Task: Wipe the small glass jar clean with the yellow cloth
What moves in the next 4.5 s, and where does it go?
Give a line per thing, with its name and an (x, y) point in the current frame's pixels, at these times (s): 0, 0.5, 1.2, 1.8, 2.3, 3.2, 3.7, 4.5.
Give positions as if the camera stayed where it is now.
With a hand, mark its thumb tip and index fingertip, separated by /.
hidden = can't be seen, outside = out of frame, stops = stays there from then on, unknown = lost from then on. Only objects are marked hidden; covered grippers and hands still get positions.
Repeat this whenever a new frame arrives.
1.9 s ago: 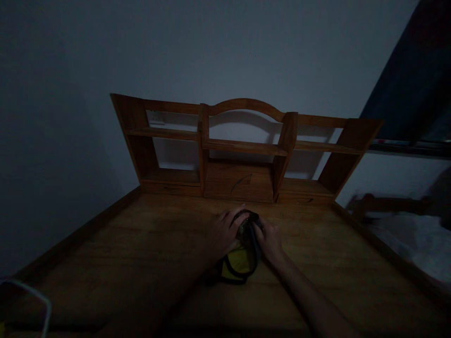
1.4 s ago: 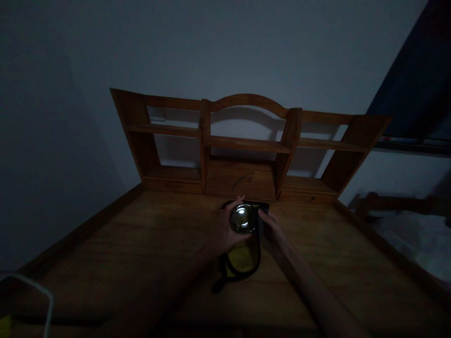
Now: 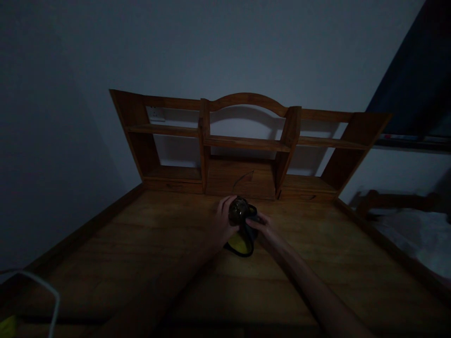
left hand: (239, 221)/(237, 198) (241, 223)/(233, 200) (235, 219)/(228, 194) (236, 219)/(229, 197) (234, 219)/(233, 197) (237, 223)/(235, 198) (235, 223)/(233, 194) (236, 221)/(236, 193)

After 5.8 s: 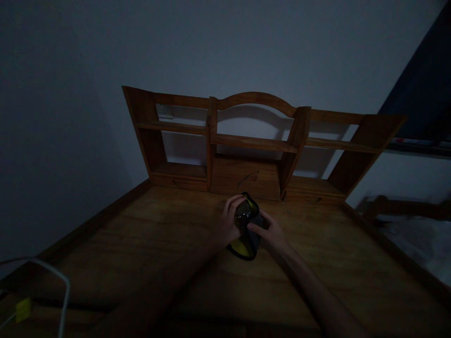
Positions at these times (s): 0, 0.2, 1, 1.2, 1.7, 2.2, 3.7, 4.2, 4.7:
left hand: (250, 220)/(246, 199) (249, 219)/(245, 199) (239, 219)/(241, 197) stops
right hand: (248, 226)/(249, 209) (248, 226)/(248, 211) (250, 221)/(251, 223) (252, 220)/(252, 222) (253, 219)/(253, 217) (251, 222)/(251, 216) unknown

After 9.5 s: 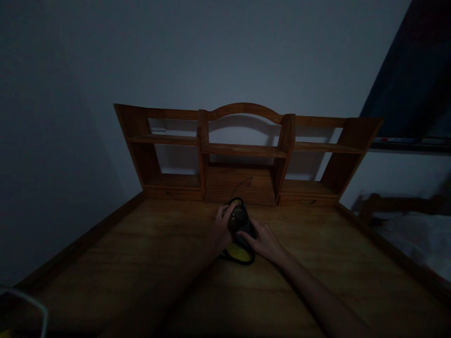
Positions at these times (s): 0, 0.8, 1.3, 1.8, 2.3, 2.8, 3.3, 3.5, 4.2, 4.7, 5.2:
left hand: (235, 225)/(236, 204) (239, 229)/(235, 201) (242, 229)/(235, 207) (241, 224)/(226, 202) (241, 229)/(234, 202) (235, 222)/(236, 202) (238, 225)/(240, 206) stops
right hand: (241, 233)/(241, 216) (252, 218)/(247, 223) (259, 214)/(252, 214) (261, 212)/(251, 213) (267, 208)/(257, 209) (245, 234)/(238, 219) (240, 234)/(240, 224) (238, 235)/(244, 231) (241, 233)/(239, 225) stops

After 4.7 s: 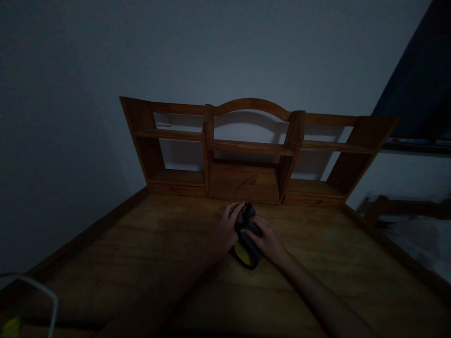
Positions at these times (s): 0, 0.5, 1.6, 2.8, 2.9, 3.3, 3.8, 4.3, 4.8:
yellow and gray cloth: (247, 241) (247, 242) (247, 240) (247, 240) (247, 240) (249, 232) (254, 229) (251, 235) (238, 214)
left hand: (243, 223)/(245, 204) (246, 226)/(247, 206) (239, 226)/(243, 203) (240, 220)/(244, 203) (240, 220)/(244, 203) (242, 221)/(238, 200) (250, 233)/(250, 207) (251, 236)/(255, 211) (250, 236)/(255, 211)
right hand: (245, 231)/(245, 223) (245, 231)/(245, 220) (250, 229)/(245, 222) (251, 229)/(242, 223) (251, 229)/(244, 225) (257, 217)/(258, 215) (259, 216)/(257, 206) (256, 220)/(258, 209) (256, 226)/(252, 210)

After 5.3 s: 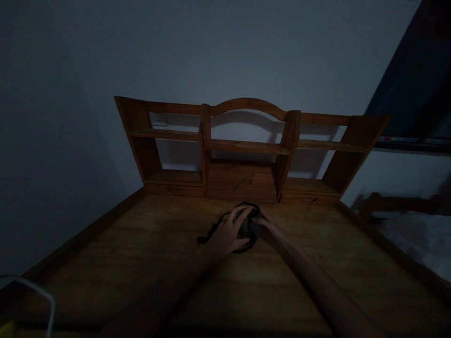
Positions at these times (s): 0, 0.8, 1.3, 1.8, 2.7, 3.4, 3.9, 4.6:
small glass jar: (245, 226) (253, 236) (243, 223) (246, 228) (244, 226) (247, 230) (246, 227) (249, 223)
yellow and gray cloth: (240, 226) (250, 220) (243, 229) (244, 220) (238, 220) (236, 239) (238, 241) (239, 236)
left hand: (249, 238)/(252, 210) (255, 253)/(257, 221) (248, 236)/(244, 210) (246, 242)/(248, 213) (244, 236)/(250, 210) (248, 243)/(251, 214) (250, 240)/(249, 209) (254, 240)/(251, 208)
right hand: (255, 217)/(250, 208) (272, 201)/(260, 203) (263, 208)/(261, 220) (262, 213)/(264, 212) (247, 224)/(247, 220) (249, 224)/(245, 222) (252, 220)/(248, 224) (256, 218)/(253, 205)

